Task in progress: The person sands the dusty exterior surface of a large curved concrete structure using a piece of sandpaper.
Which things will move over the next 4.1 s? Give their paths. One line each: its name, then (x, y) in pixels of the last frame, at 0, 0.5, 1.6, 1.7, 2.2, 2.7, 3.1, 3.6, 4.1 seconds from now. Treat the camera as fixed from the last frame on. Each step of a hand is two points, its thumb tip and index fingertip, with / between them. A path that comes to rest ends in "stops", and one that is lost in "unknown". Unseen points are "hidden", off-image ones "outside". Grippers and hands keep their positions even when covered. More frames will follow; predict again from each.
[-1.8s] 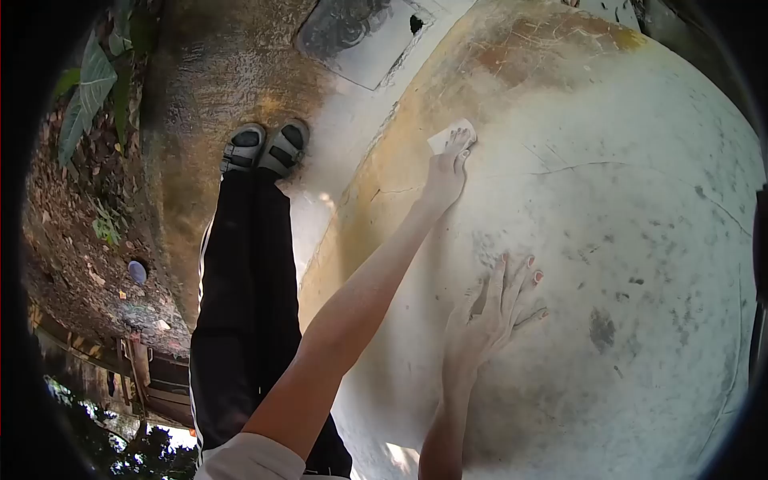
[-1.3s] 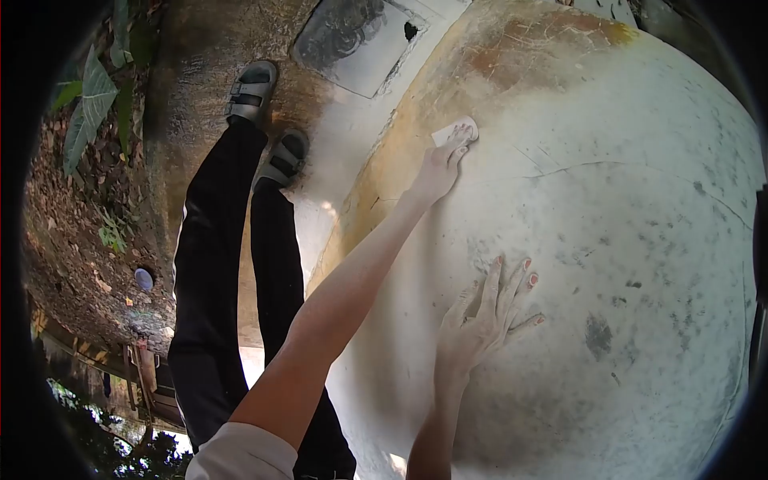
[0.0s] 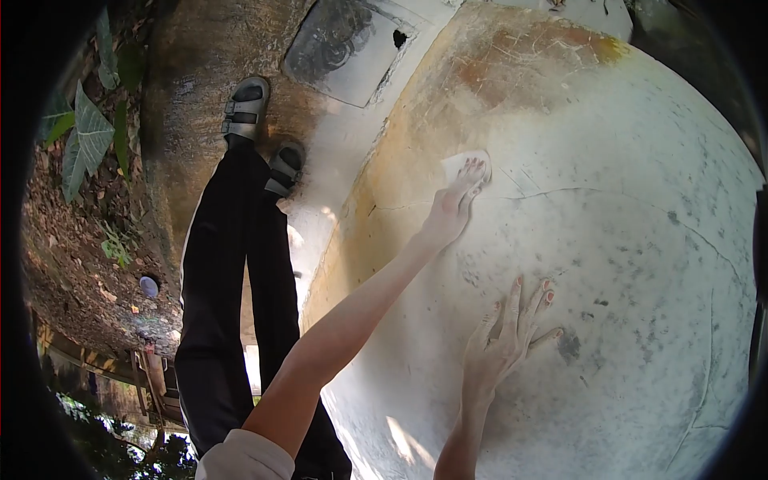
dusty white sandpaper piece: (467, 168) (464, 137) (465, 132) (470, 131) (478, 115) (504, 104) (482, 209) (465, 241) (483, 195)
left hand: (471, 192)/(477, 172) (474, 165)/(475, 148) (471, 159)/(476, 142) (476, 156)/(478, 139) (484, 143)/(488, 125) (510, 134)/(514, 118) (481, 229)/(495, 206) (466, 262)/(480, 236) (484, 220)/(495, 195)

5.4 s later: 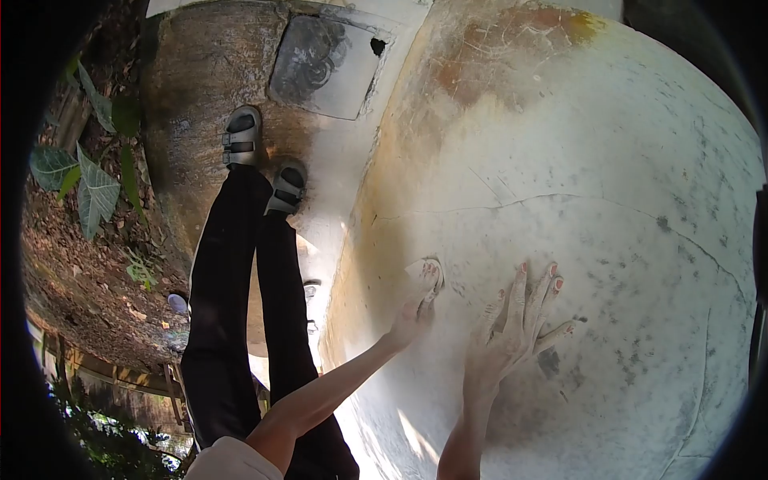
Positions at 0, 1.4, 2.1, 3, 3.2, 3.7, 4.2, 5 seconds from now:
dusty white sandpaper piece: (425, 276) (438, 186) (496, 70) (494, 214) (519, 75) (523, 148) (538, 151) (562, 7)
left hand: (430, 285)/(435, 263) (448, 209)/(451, 185) (510, 101)/(515, 83) (497, 229)/(510, 199) (528, 101)/(533, 82) (523, 173)/(536, 144) (544, 178)/(555, 143) (579, 34)/(577, 19)

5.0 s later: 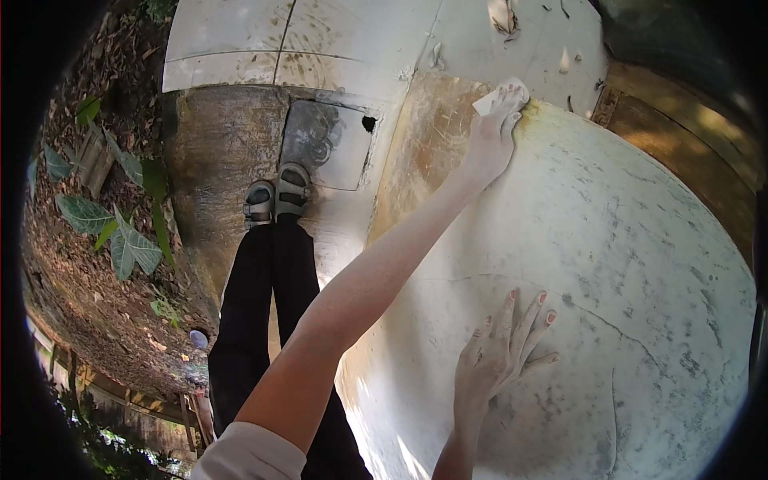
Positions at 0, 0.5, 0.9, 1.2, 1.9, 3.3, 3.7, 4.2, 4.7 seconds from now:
dusty white sandpaper piece: (500, 98) (504, 135) (491, 236) (480, 112) (462, 108) (469, 174) (481, 99) (492, 108) (501, 109)
left hand: (515, 125)/(516, 105) (516, 167)/(521, 143) (494, 261)/(509, 232) (494, 137)/(495, 121) (473, 130)/(473, 115) (477, 197)/(480, 174) (495, 123)/(495, 107) (507, 129)/(507, 114) (510, 135)/(518, 114)
right hand: (491, 325)/(513, 295) (515, 313)/(541, 277) (515, 309)/(536, 274) stops

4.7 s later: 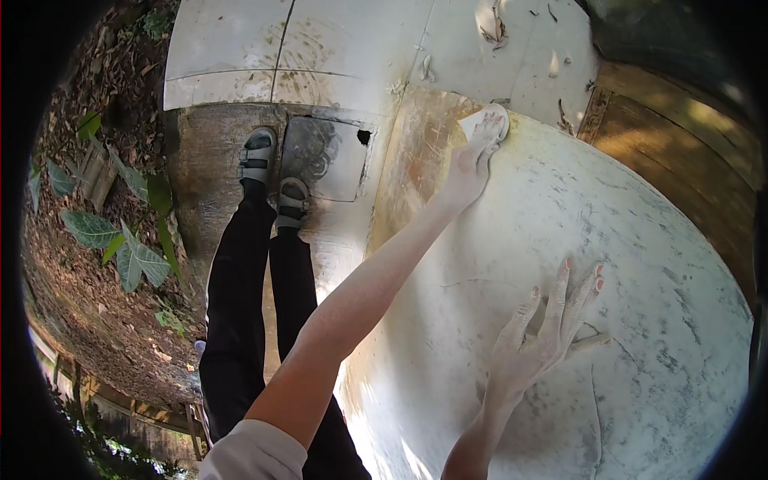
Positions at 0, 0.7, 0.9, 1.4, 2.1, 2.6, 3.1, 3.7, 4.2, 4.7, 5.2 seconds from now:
dusty white sandpaper piece: (484, 124) (461, 102) (483, 162) (481, 125) (466, 177) (480, 154) (481, 122) (505, 126) (458, 137) (464, 103) (436, 203)
left hand: (493, 149)/(500, 128) (474, 123)/(475, 105) (493, 188)/(499, 156) (492, 149)/(494, 127) (480, 192)/(483, 165) (490, 168)/(491, 145) (494, 135)/(492, 118) (511, 146)/(512, 128) (468, 156)/(468, 138) (478, 124)/(478, 108) (450, 217)/(450, 196)
right hand: (534, 293)/(566, 260) (538, 259)/(562, 225) (540, 259)/(558, 226) (534, 252)/(556, 218) (523, 236)/(540, 196) (513, 226)/(532, 188) (509, 230)/(528, 194) (508, 233)/(528, 195) (509, 233)/(526, 197) (506, 231)/(525, 193) (502, 228)/(523, 193)

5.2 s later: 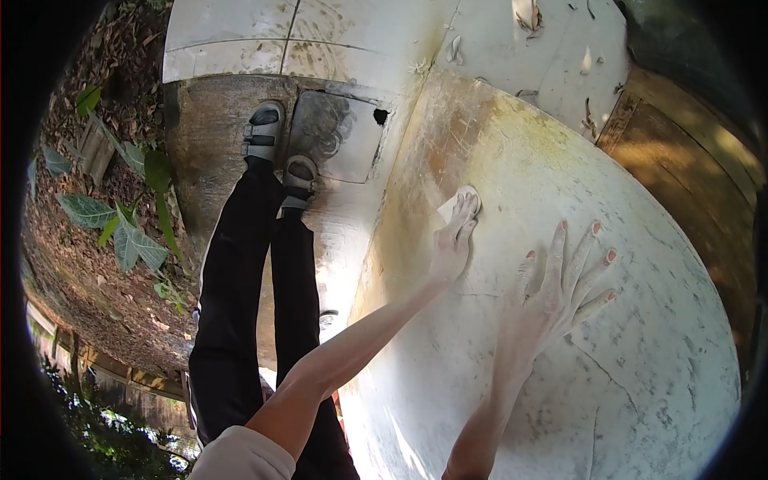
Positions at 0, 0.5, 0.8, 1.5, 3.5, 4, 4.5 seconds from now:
dusty white sandpaper piece: (460, 205) (447, 233) (516, 135) (517, 148) (443, 226) (449, 193) (493, 131)
left hand: (473, 222)/(475, 198) (456, 247)/(457, 226) (525, 169)/(524, 144) (525, 184)/(531, 159) (450, 244)/(450, 224) (457, 211)/(456, 192) (504, 155)/(504, 135)

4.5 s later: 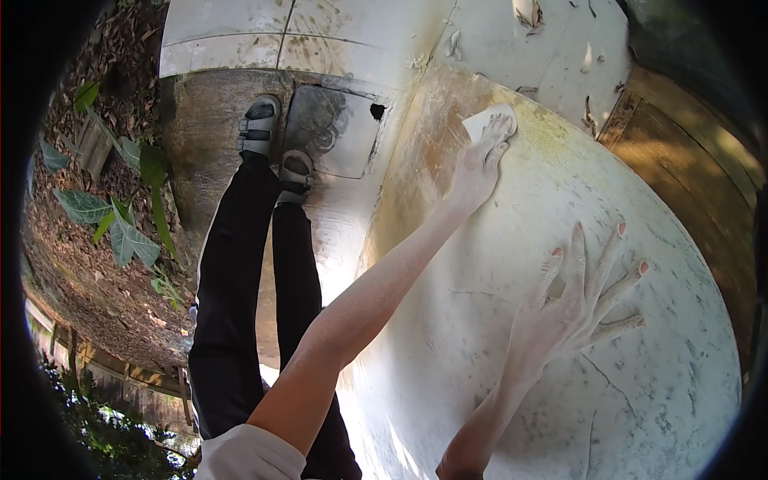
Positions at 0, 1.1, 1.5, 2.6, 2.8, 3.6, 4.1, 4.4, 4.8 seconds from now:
dusty white sandpaper piece: (490, 125) (515, 106) (525, 150) (488, 205) (457, 159) (490, 247) (514, 218) (501, 120) (568, 192)
left hand: (501, 150)/(501, 129) (536, 144)/(537, 120) (535, 178)/(543, 152) (494, 227)/(496, 203) (471, 175)/(466, 158) (496, 271)/(494, 240) (519, 247)/(526, 218) (515, 141)/(513, 125) (570, 227)/(582, 197)
right hand: (563, 253)/(579, 230) (588, 291)/(621, 260) (587, 297)/(619, 264) unknown

